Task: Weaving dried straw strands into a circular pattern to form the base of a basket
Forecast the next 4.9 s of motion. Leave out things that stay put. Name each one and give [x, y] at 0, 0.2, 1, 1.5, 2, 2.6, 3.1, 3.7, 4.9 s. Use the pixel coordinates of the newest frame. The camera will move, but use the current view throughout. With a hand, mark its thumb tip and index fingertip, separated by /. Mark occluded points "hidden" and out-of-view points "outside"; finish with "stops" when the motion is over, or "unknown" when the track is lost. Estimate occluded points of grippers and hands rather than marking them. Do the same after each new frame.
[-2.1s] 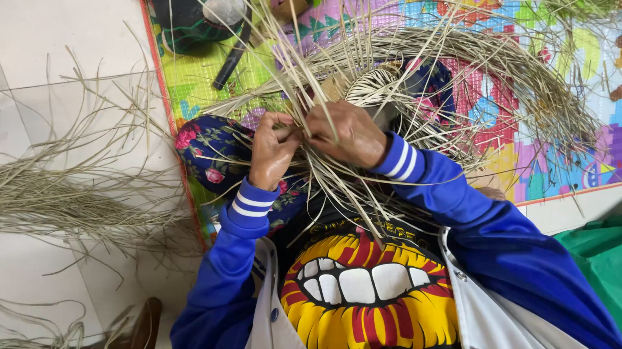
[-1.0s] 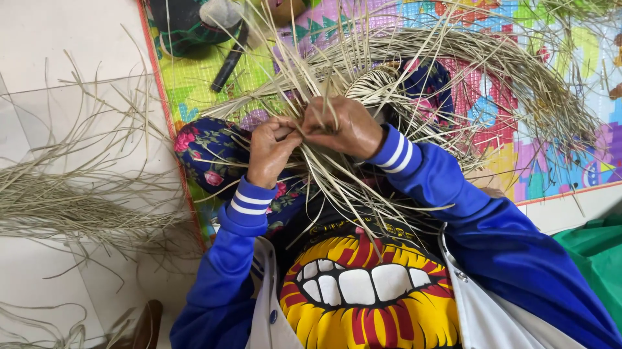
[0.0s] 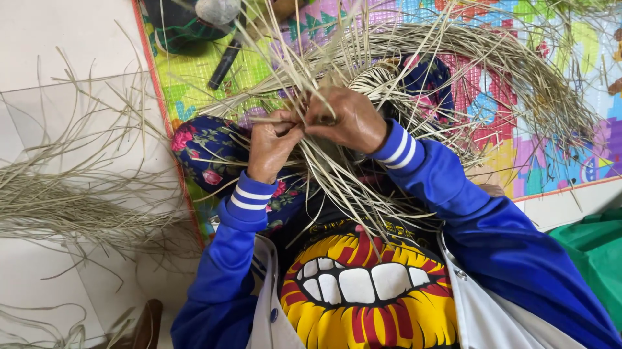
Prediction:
left hand: [305, 127]/[303, 120] [306, 127]/[307, 123] [306, 129]/[306, 129] [316, 120]/[297, 140] [312, 122]/[296, 141] [314, 127]/[312, 119] [309, 114]/[312, 130] [319, 120]/[303, 140] [313, 125]/[309, 119]
right hand: [307, 129]/[314, 124] [312, 137]/[311, 136] [305, 116]/[308, 104] [324, 129]/[325, 123] [311, 113]/[315, 110] [307, 115]/[309, 113] [303, 108]/[304, 109] [332, 137]/[331, 123] [346, 146]/[342, 126]

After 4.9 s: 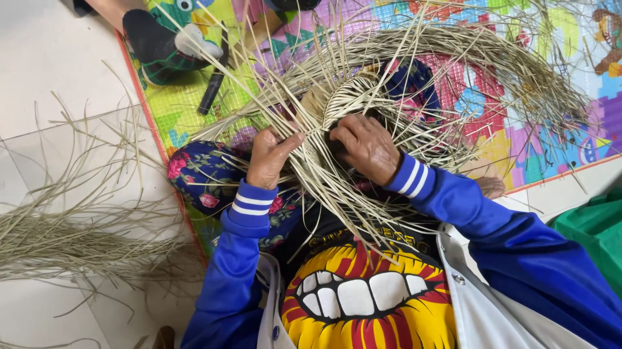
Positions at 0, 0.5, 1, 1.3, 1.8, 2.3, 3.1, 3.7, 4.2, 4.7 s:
left hand: [303, 136]/[299, 130] [308, 134]/[304, 129] [303, 135]/[301, 128] [303, 135]/[300, 127] [304, 139]/[303, 130] [292, 132]/[291, 147] [306, 127]/[298, 137] [299, 136]/[306, 126] [305, 127]/[293, 146] [302, 131]/[278, 160]
right hand: [339, 153]/[332, 134] [302, 122]/[298, 116] [329, 156]/[314, 117] [312, 150]/[312, 118] [303, 132]/[301, 115] [317, 134]/[311, 142] [306, 138]/[311, 118] [300, 135]/[316, 129] [305, 137]/[310, 130] [315, 143]/[315, 145]

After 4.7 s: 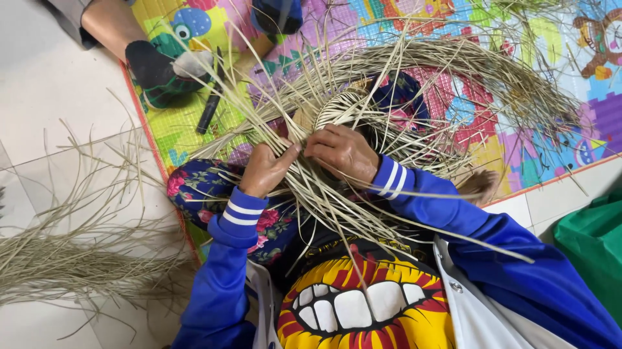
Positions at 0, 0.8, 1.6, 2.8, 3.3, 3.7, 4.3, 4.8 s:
partly woven straw basket: [332, 142] [329, 139] [328, 136] [326, 137] [326, 139] [326, 141] [322, 135] [321, 134]
left hand: [297, 142]/[276, 171] [303, 134]/[284, 163] [301, 142]/[295, 157] [293, 143]/[289, 154] [300, 140]/[297, 136] [299, 136]/[275, 159] [297, 138]/[295, 136] [286, 146]/[280, 140]
right hand: [308, 152]/[309, 154] [296, 147]/[305, 134] [285, 126]/[297, 123] [292, 104]/[296, 105] [302, 142]/[308, 135] [316, 155]/[315, 138] [269, 113]/[274, 110] [301, 131]/[300, 131]

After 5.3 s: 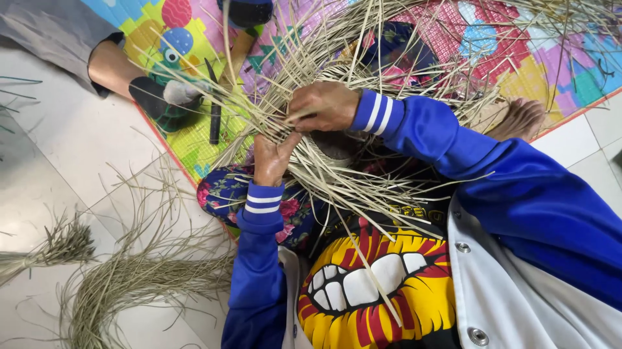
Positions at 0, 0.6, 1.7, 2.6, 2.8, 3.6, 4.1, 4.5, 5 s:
left hand: [300, 136]/[296, 120] [297, 135]/[290, 145] [307, 125]/[287, 149] [302, 129]/[285, 155] [304, 129]/[284, 155] [304, 131]/[294, 149] [311, 134]/[302, 129] [320, 122]/[299, 132] [303, 134]/[285, 144]
right hand: [292, 130]/[298, 124] [326, 146]/[320, 146] [319, 110]/[319, 109] [304, 116]/[304, 114] [291, 108]/[297, 106] [315, 123]/[312, 118] [308, 137]/[306, 126] [307, 133]/[307, 128] [281, 264]/[270, 263]

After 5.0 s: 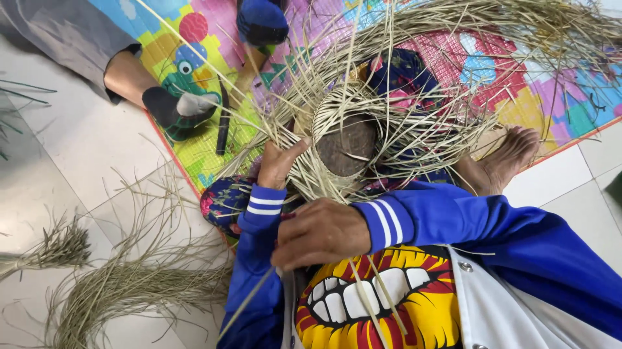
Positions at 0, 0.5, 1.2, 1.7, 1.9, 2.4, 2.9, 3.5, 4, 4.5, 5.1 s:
left hand: [308, 145]/[290, 153] [301, 153]/[296, 155] [284, 173]/[287, 168] [282, 173]/[283, 171] [279, 171]/[283, 168] [282, 172]/[286, 166] [291, 161]/[294, 172] [292, 159]/[292, 145] [293, 156]/[284, 136] [292, 155]/[284, 139] [302, 152]/[291, 133]
right hand: [285, 268]/[274, 266] [323, 154]/[323, 152] [270, 234]/[256, 225] [280, 233]/[244, 226] [288, 162]/[278, 161] [293, 157]/[298, 152] [287, 149]/[289, 143] [283, 155]/[295, 147] [285, 150]/[303, 141] [285, 156]/[299, 143] [287, 148]/[306, 137]

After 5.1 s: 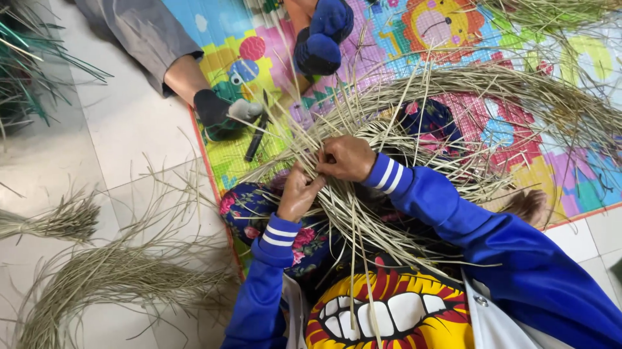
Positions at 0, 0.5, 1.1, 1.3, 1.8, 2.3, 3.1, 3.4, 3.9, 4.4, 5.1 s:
left hand: [328, 176]/[321, 157] [325, 178]/[327, 173] [324, 176]/[324, 173] [327, 176]/[322, 183] [321, 172]/[317, 176] [319, 173]/[317, 166] [321, 172]/[318, 170] [327, 173]/[322, 180] [317, 177]/[317, 181] [318, 178]/[321, 178] [328, 177]/[325, 175]
right hand: [314, 170]/[332, 163] [317, 168]/[325, 159] [318, 170]/[329, 164] [318, 167]/[331, 163] [315, 168]/[326, 162] [316, 167]/[320, 167] [320, 162]/[329, 158] [318, 160]/[324, 153] [332, 177]/[331, 175] [331, 184]/[327, 175] [320, 171]/[327, 164]

